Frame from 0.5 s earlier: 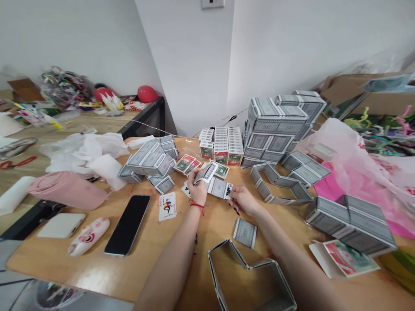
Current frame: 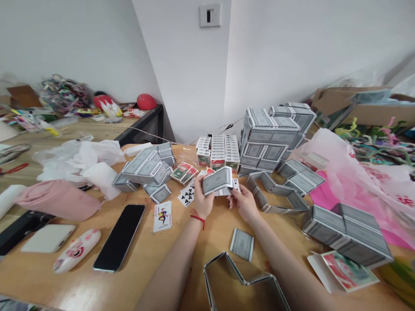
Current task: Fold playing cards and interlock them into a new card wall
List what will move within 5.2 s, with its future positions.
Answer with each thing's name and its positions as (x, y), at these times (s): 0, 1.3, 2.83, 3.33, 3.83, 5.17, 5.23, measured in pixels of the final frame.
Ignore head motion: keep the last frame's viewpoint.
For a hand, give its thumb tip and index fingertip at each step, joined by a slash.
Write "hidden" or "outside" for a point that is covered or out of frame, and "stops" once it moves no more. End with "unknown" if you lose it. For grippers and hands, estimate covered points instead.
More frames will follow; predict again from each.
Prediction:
strip of interlocked grey cards: (219, 181) (231, 233) (238, 226) (240, 231) stops
left hand: (214, 191)/(207, 178) (222, 192)/(222, 188) (213, 180)/(220, 181) (217, 184)/(222, 186) (221, 188)/(227, 186) (218, 185)/(220, 181) (219, 185)/(220, 181)
right hand: (233, 188)/(233, 189) (229, 193)/(229, 191) (222, 201)/(219, 201) (222, 204)/(218, 206) (223, 202)/(219, 206) (220, 204)/(219, 212) (220, 204)/(219, 213)

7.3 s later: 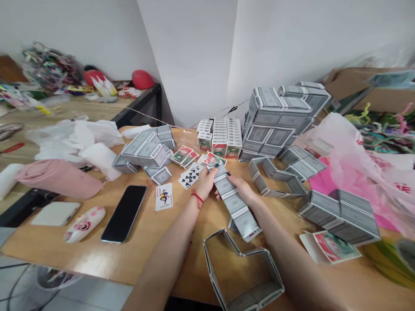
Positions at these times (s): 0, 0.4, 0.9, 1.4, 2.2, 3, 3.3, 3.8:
strip of interlocked grey cards: (236, 205) (233, 206) (235, 211) (241, 211) (237, 213) (226, 211) (235, 190) (232, 175)
heart-shaped card wall: (243, 270) (243, 270) (243, 270) (243, 270) (243, 270) (231, 272) stops
right hand: (227, 176)/(219, 186) (227, 177)/(227, 181) (232, 173)/(230, 171) (232, 173)/(231, 170) (230, 174)/(229, 173) (234, 172)/(230, 174) (236, 170)/(224, 173) (238, 171)/(229, 174)

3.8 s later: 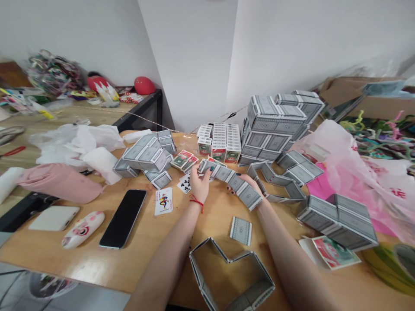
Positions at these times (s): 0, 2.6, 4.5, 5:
strip of interlocked grey cards: (231, 180) (225, 171) (223, 172) (221, 173)
folded grey card square: (241, 231) (239, 231) (242, 185) (241, 187)
left hand: (209, 170)/(203, 166) (213, 169)/(216, 166) (208, 174)/(211, 167) (207, 175)/(210, 168)
right hand: (238, 175)/(229, 179) (238, 239)/(232, 211) (243, 185)/(239, 177) (244, 183)/(239, 178)

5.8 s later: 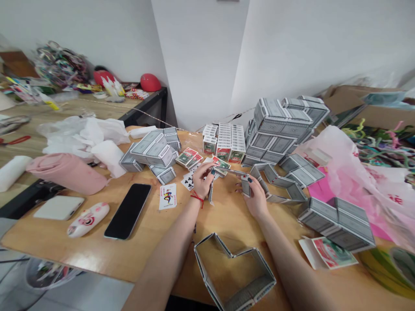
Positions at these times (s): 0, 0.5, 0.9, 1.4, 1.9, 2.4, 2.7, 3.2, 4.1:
strip of interlocked grey cards: (226, 172) (227, 172) (227, 173) (228, 176) (229, 177) (228, 176) (228, 177) (228, 180) (230, 181)
left hand: (213, 173)/(217, 167) (216, 174)/(221, 167) (219, 173)/(223, 169) (219, 172)/(224, 171) (219, 172)/(224, 173) (215, 170)/(220, 172) (215, 170)/(219, 173) (216, 170)/(214, 177) (220, 172)/(220, 179)
right hand: (249, 182)/(245, 176) (252, 183)/(248, 176) (249, 184)/(247, 177) (250, 181)/(246, 175) (249, 181)/(244, 178) (248, 183)/(241, 177) (242, 189)/(240, 178) (240, 190)/(236, 183) (243, 195)/(241, 181)

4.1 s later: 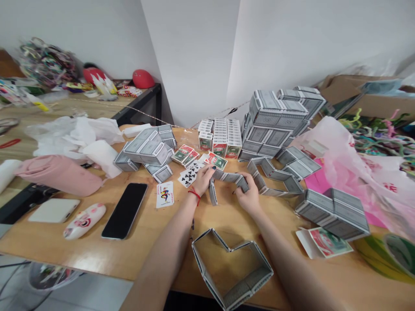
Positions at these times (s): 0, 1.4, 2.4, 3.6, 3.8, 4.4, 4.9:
strip of interlocked grey cards: (226, 177) (227, 177) (220, 164) (233, 169) (235, 169) (234, 168) (239, 170)
pair of club playing cards: (188, 177) (188, 177) (188, 177) hidden hidden (197, 173) (199, 172)
left hand: (216, 168)/(217, 175) (213, 168)/(215, 175) (204, 161)/(210, 166) (201, 177)/(197, 162) (203, 179)/(200, 162) (200, 180)/(197, 166) (198, 172)/(195, 166)
right hand: (240, 190)/(237, 176) (237, 185)/(236, 178) (232, 185)/(238, 170) (231, 184)/(232, 183) (231, 186)/(233, 180) (228, 186)/(232, 178) (242, 183)/(245, 181)

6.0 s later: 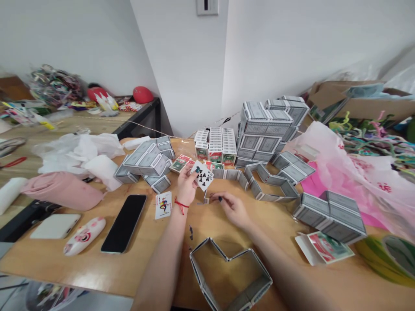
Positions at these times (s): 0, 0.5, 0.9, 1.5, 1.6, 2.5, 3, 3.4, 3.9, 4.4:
pair of club playing cards: (202, 175) (235, 189) (224, 183) (226, 185) (227, 185) (230, 185) (227, 184) (227, 183) (230, 179) (226, 183)
left hand: (197, 172)/(194, 165) (230, 186)/(229, 175) (219, 183)/(217, 180) (221, 185)/(221, 182) (221, 185)/(221, 186) (224, 186)/(221, 189) (220, 180)/(218, 185) (218, 179)/(215, 184) (223, 184)/(221, 187) (222, 183)/(223, 184)
right hand: (221, 201)/(214, 196) (222, 196)/(218, 186) (241, 181)/(232, 182) (235, 184)/(236, 182) (236, 183)/(238, 182) (239, 183)/(238, 183) (237, 183)/(235, 182) (237, 183)/(236, 177) (240, 181)/(240, 182) (234, 185)/(236, 180)

